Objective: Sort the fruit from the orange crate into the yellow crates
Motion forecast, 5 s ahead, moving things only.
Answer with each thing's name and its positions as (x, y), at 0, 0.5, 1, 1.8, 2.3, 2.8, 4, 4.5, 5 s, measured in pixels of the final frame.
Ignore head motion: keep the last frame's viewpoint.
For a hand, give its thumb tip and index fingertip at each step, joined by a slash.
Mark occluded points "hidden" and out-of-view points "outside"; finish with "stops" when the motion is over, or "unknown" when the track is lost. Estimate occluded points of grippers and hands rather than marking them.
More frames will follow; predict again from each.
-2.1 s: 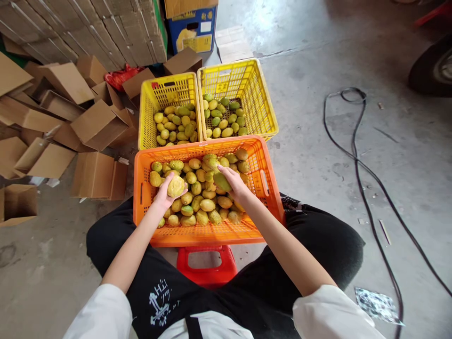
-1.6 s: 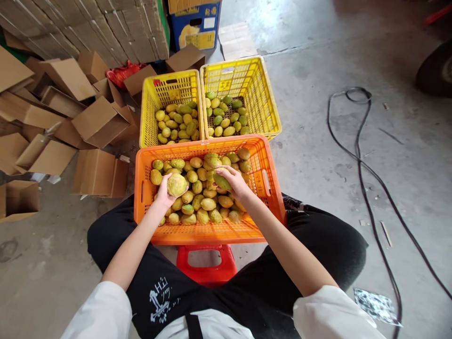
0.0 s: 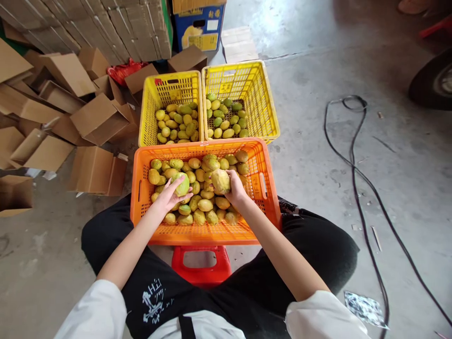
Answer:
yellow-green striped fruit: (182, 185) (183, 183) (185, 185) (183, 187) (182, 186) (182, 188) (186, 198) (171, 117) hidden
green oval fruit: (221, 181) (223, 180) (224, 180) (222, 185) (221, 185) (218, 185) (215, 103) hidden hidden
left hand: (184, 176)/(182, 177) (180, 174)/(183, 174) (178, 176)/(188, 173) (181, 176)/(183, 178) (178, 174)/(187, 178) (182, 176)/(185, 180) (183, 187)/(189, 192) (127, 153)/(145, 143) (124, 153)/(143, 141)
right hand: (224, 165)/(215, 170) (220, 168)/(219, 169) (229, 163)/(213, 171) (218, 170)/(218, 174) (214, 170)/(218, 173) (214, 171)/(213, 175) (248, 154)/(240, 148) (249, 156)/(244, 152) (249, 157)/(245, 152)

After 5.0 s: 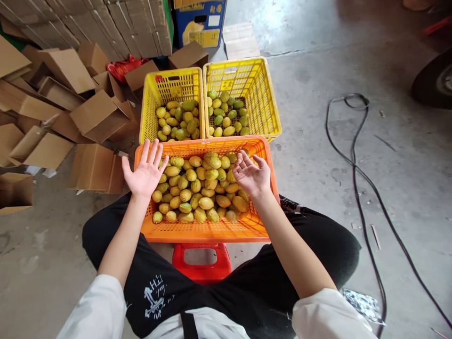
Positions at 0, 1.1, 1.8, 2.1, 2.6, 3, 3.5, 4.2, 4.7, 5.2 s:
large yellow ridged fruit: (155, 173) (155, 173) (161, 177) (164, 173) (167, 178) (152, 173) (161, 171) (161, 252) (181, 251) (183, 239)
yellow oval fruit: hidden hidden hidden hidden hidden (234, 177) (237, 166) (244, 235) (235, 246) (217, 236)
left hand: (125, 151)/(144, 138) (162, 178)/(154, 171) (164, 183)/(158, 171) (171, 179)/(161, 166) (171, 183)/(167, 166) (145, 163)/(159, 161) (159, 161)/(165, 161) (161, 245)/(160, 229) (172, 240)/(183, 232) (184, 231)/(184, 224)
right hand: (251, 155)/(247, 149) (248, 166)/(247, 160) (254, 172)/(256, 168) (250, 175)/(252, 171) (236, 181)/(237, 179) (227, 175)/(232, 176) (233, 162)/(234, 163) (252, 235)/(240, 224) (242, 249)/(234, 230) (222, 235)/(219, 224)

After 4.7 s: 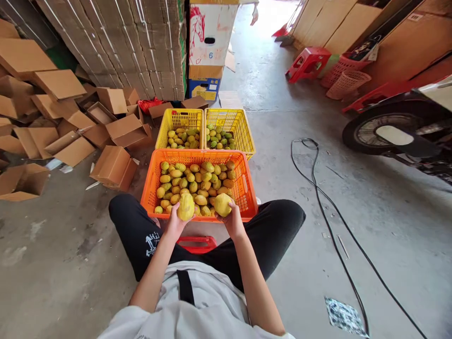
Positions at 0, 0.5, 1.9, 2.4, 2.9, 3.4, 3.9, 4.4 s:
yellow oval fruit: (223, 204) (211, 206) (208, 207) stops
left hand: (180, 201)/(187, 200) (187, 202)/(187, 201) (184, 201)/(186, 201) (185, 200)/(188, 200) (185, 205)/(185, 202) (192, 205)/(189, 205) (184, 202)/(189, 205) (189, 205)/(186, 205)
right hand: (227, 201)/(223, 197) (215, 201)/(213, 200) (204, 203)/(210, 202) (214, 202)/(208, 200) (212, 199)/(209, 200) (206, 202)/(211, 205) (213, 203)/(209, 204) (202, 203)/(208, 204)

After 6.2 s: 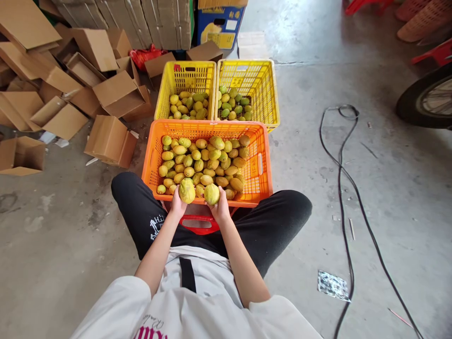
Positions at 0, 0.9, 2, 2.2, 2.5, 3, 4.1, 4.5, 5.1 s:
right hand: (218, 184)/(210, 186) (212, 187)/(212, 188) (210, 187)/(215, 186) (210, 187)/(216, 186) (220, 185)/(214, 186) (218, 185)/(212, 187) (218, 186)/(212, 187) (209, 187)/(214, 187) (220, 187)/(210, 188)

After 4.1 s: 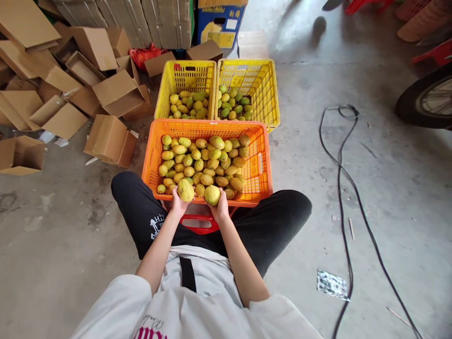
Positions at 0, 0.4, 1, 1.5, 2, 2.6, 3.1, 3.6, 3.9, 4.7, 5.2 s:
left hand: (177, 185)/(188, 183) (191, 188)/(192, 186) (184, 185)/(192, 185) (183, 183)/(192, 183) (187, 184)/(192, 186) (188, 185)/(189, 183) (185, 184)/(192, 184) (192, 186)/(191, 186) (188, 186)/(190, 185) (186, 187)/(190, 185) (183, 186)/(192, 187)
right hand: (218, 186)/(212, 187) (209, 187)/(214, 186) (220, 186)/(211, 188) (220, 186)/(211, 188) (210, 188)/(214, 186) (219, 186)/(213, 182) (211, 186)/(215, 187) (219, 186)/(211, 187) (214, 185)/(210, 185) (218, 186)/(214, 187) (218, 186)/(211, 190)

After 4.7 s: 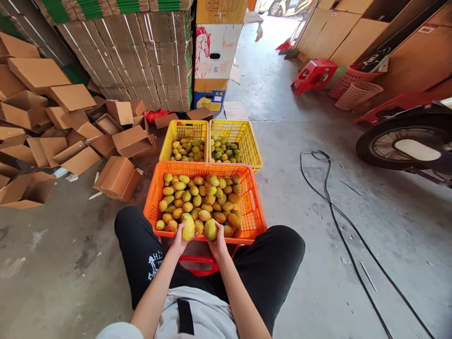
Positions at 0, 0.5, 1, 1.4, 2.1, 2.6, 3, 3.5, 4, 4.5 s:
right hand: (215, 221)/(211, 223) (216, 221)/(209, 226) (210, 221)/(211, 223) (213, 222)/(212, 223) (203, 223)/(205, 224) (213, 222)/(211, 223) (218, 222)/(211, 223) (204, 223)/(204, 222) (213, 222)/(209, 225) (219, 220)/(213, 223)

